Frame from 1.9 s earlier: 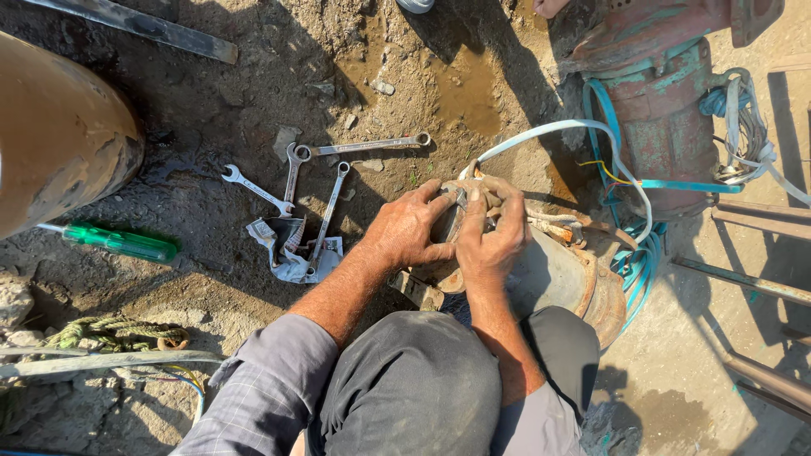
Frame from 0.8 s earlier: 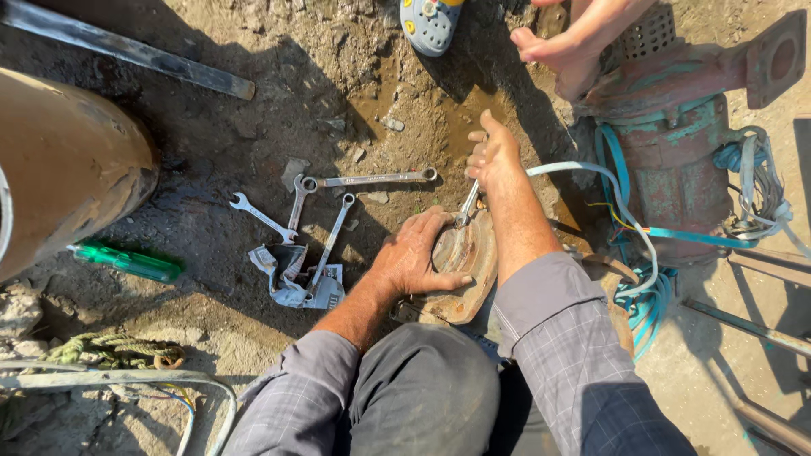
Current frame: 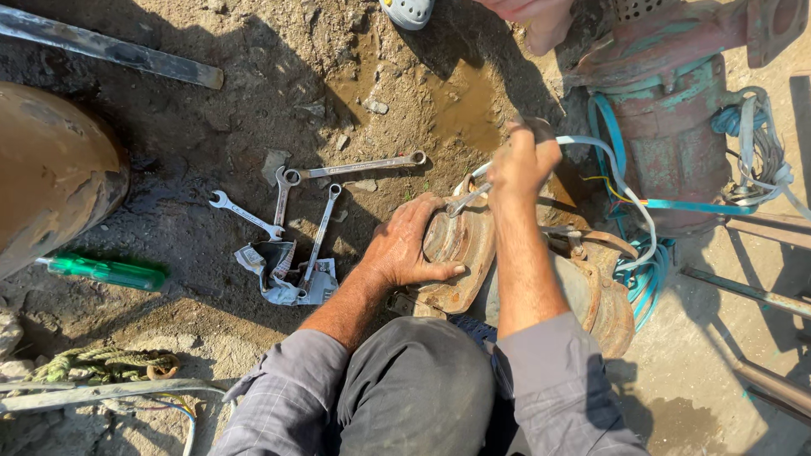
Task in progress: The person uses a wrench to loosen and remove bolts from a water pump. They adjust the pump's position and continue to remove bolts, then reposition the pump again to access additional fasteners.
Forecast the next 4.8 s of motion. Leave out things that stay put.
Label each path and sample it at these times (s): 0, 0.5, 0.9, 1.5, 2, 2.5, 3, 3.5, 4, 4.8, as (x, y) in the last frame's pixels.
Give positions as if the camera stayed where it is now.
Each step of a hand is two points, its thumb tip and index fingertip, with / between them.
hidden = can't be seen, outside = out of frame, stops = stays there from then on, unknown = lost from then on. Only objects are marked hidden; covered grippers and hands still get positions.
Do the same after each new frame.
silver double open-end wrench: (484, 189) (489, 206) (470, 180) (483, 216) (489, 205) (502, 217) (484, 218) (493, 193) (466, 175) (492, 223)
right hand: (505, 124)/(501, 130) (532, 157)/(524, 165) (496, 93)/(490, 107) (514, 182)/(510, 184) (534, 149)/(522, 159) (547, 185)/(542, 185) (514, 178)/(514, 182) (538, 141)/(533, 150) (464, 106)/(480, 99) (491, 213)/(496, 212)

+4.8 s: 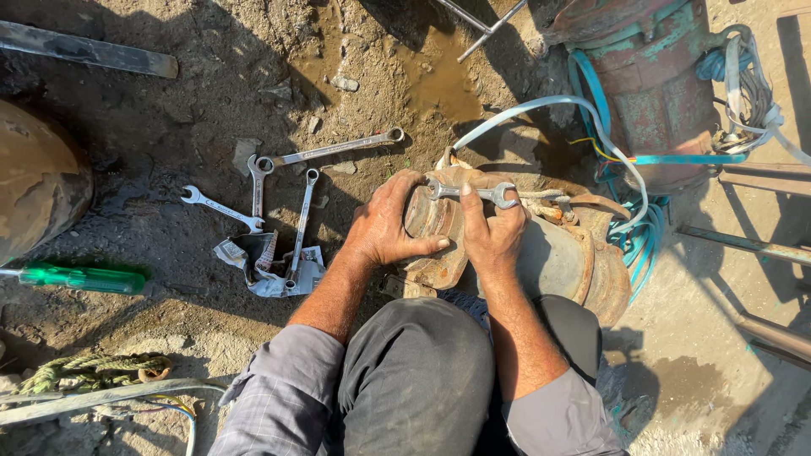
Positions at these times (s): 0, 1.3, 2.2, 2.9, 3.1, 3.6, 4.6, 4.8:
silver double open-end wrench: (473, 193) (452, 146) (467, 245) (469, 243) (467, 246) (467, 244) (449, 233) (446, 231)
rusty grey water pump: (522, 251) (515, 269) (510, 283) stops
small rusty bolt: (432, 190) (432, 190) (418, 221) (413, 203) (405, 199) (409, 209) hidden hidden
left hand: (443, 248)/(418, 177) (429, 258)/(412, 186) (410, 216)/(409, 200) (402, 209)/(407, 191) (405, 197)/(399, 180) (401, 214)/(407, 197) (388, 206)/(391, 186) (385, 204)/(390, 187)
right hand: (470, 182)/(477, 181) (455, 123)/(460, 144) (479, 237)/(465, 230) (468, 249)/(463, 232) (467, 251)/(462, 234) (469, 250)/(463, 233) (449, 238)/(443, 226) (445, 235)/(441, 224)

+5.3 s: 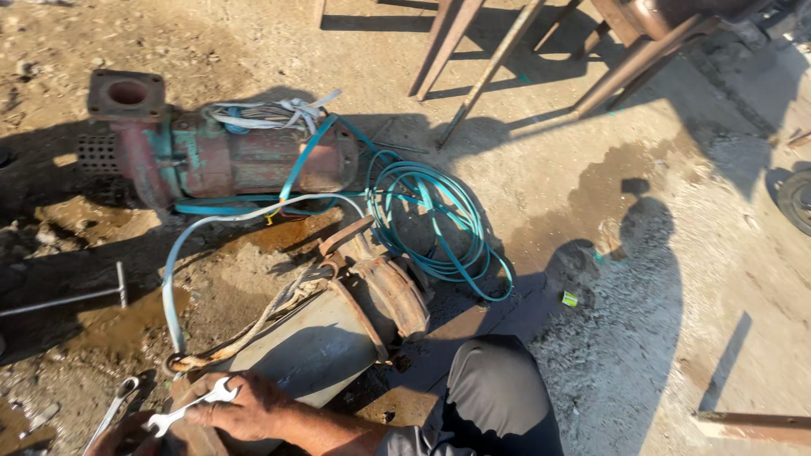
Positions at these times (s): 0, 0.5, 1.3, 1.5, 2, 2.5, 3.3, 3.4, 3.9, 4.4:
silver double open-end wrench: (193, 407) (187, 408) (191, 409) (190, 411) (191, 410) (192, 408) (193, 410) (194, 410) (199, 403) (206, 394)
right hand: (191, 412)/(195, 408) (188, 416)/(187, 415) (186, 420)/(184, 410) (185, 423)/(183, 415) (188, 420)/(184, 411) (188, 419)/(186, 412) (188, 419)/(184, 412) (188, 418)/(183, 412) (197, 409)/(193, 402) (203, 399)/(196, 394)

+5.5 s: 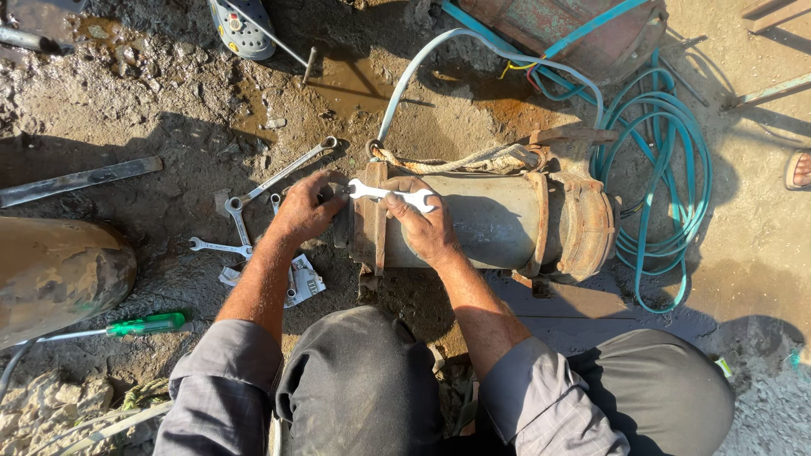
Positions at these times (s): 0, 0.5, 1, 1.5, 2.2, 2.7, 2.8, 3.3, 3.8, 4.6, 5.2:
silver double open-end wrench: (390, 195) (392, 194) (394, 193) (396, 193) (396, 194) (399, 192) (402, 189) (418, 177) (522, 248) (434, 206) (489, 142)
small rusty bolt: (337, 189) (337, 189) (339, 191) (340, 189) (331, 186) (282, 387) (304, 455) (331, 317) (406, 231) hidden hidden
left hand: (344, 199)/(343, 180) (345, 194)/(345, 183) (348, 196)/(345, 184) (347, 195)/(348, 181) (332, 178)/(330, 180) (291, 384)/(288, 388) (309, 439)/(308, 443) (338, 324)/(337, 313) (395, 240)/(399, 225) (381, 193)/(396, 185) (394, 196)/(418, 159)
right hand: (390, 197)/(384, 191) (392, 195)/(389, 190) (394, 195)/(391, 187) (396, 194)/(392, 186) (398, 194)/(392, 189) (399, 187)/(396, 185) (399, 183)/(398, 181) (437, 178)/(435, 180) (503, 272)/(503, 262) (406, 224)/(429, 209) (479, 181)/(480, 182)

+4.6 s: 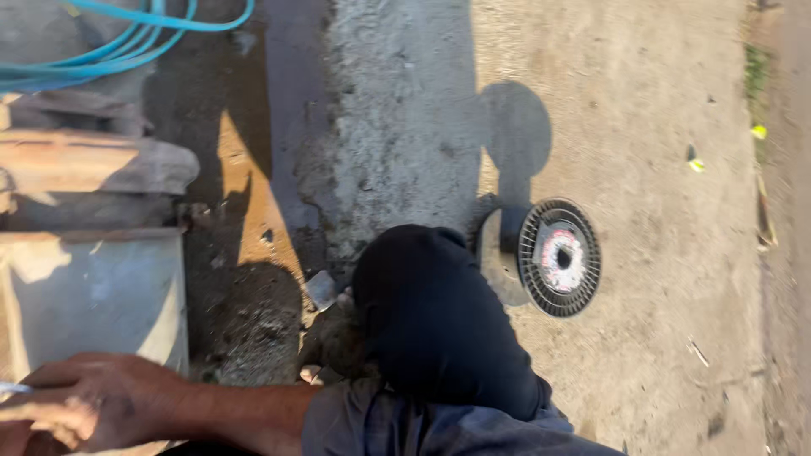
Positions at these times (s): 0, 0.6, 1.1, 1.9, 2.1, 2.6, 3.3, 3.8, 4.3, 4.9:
silver double open-end wrench: (13, 388) outside (111, 48) outside outside outside (181, 402) (188, 395) outside (204, 394)
left hand: (38, 417)/(24, 395) outside outside outside outside outside (170, 410)/(167, 411) (157, 418)/(159, 419) (123, 425)/(150, 420) (162, 420)/(170, 406)
right hand: (53, 419)/(17, 395) outside (109, 50)/(110, 46) outside outside outside (174, 433)/(160, 411) (186, 409)/(198, 412) outside (223, 401)/(229, 392)

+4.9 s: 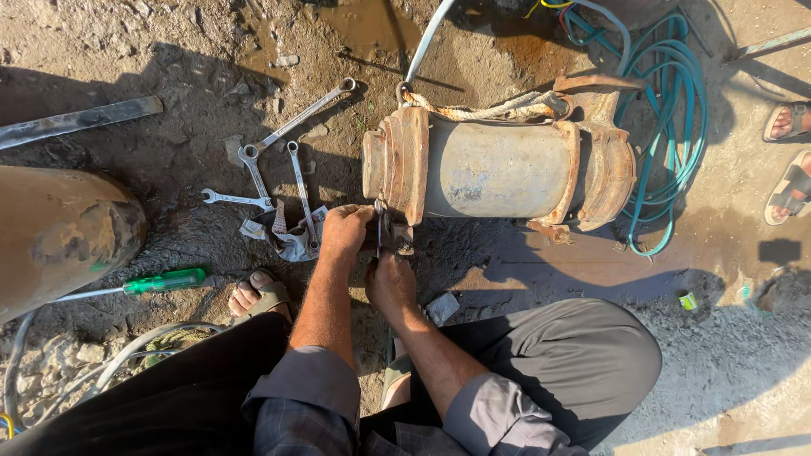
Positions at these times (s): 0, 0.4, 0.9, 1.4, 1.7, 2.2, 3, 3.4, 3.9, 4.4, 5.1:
silver double open-end wrench: (380, 234) (381, 227) (378, 229) (377, 235) (373, 232) (385, 213) (402, 202) (414, 195) (412, 196) (410, 198) (410, 168)
left hand: (371, 205)/(375, 208) (374, 201)/(376, 209) (375, 201)/(376, 208) (367, 205)/(369, 208) (366, 206)/(367, 208) (359, 201)/(364, 205) (346, 205)/(357, 208) (348, 197)/(357, 204) (353, 201)/(356, 208) (359, 198)/(361, 207) (374, 190)/(378, 202)
right hand: (373, 250)/(377, 253) (363, 251)/(374, 252) (372, 261)/(382, 246) (378, 272)/(385, 254) (365, 264)/(374, 257) (381, 241)/(389, 226) (408, 206)/(409, 200) (430, 221)/(430, 209) (430, 210)/(429, 193) (431, 213)/(432, 202) (418, 196)/(427, 185)

